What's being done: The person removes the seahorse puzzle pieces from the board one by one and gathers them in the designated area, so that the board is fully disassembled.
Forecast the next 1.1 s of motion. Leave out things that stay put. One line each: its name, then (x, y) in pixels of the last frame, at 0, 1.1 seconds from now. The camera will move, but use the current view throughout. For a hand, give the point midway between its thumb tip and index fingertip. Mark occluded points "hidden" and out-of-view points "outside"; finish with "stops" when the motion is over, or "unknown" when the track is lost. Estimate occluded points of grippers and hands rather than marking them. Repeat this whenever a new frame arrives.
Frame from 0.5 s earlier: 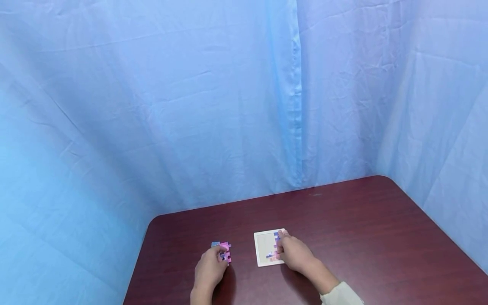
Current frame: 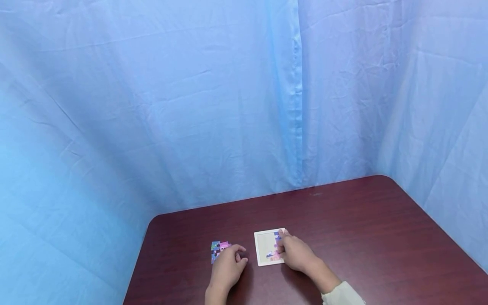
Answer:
left hand: (249, 254) (271, 253)

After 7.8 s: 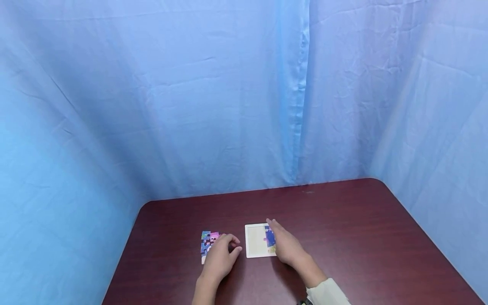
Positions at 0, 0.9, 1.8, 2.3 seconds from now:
left hand: (244, 245) (256, 248) (262, 243) (266, 233)
right hand: (279, 230) (278, 234) (277, 238) (280, 244)

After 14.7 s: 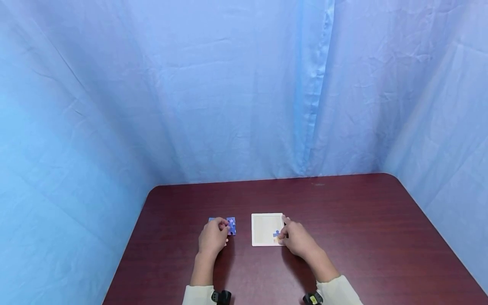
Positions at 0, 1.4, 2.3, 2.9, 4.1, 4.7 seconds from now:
yellow and blue corner puzzle piece: (278, 238) (278, 238) (278, 238) (278, 238) (263, 237) (244, 240)
left hand: (232, 224) (263, 230) (279, 234) (278, 237) (264, 231) (245, 235)

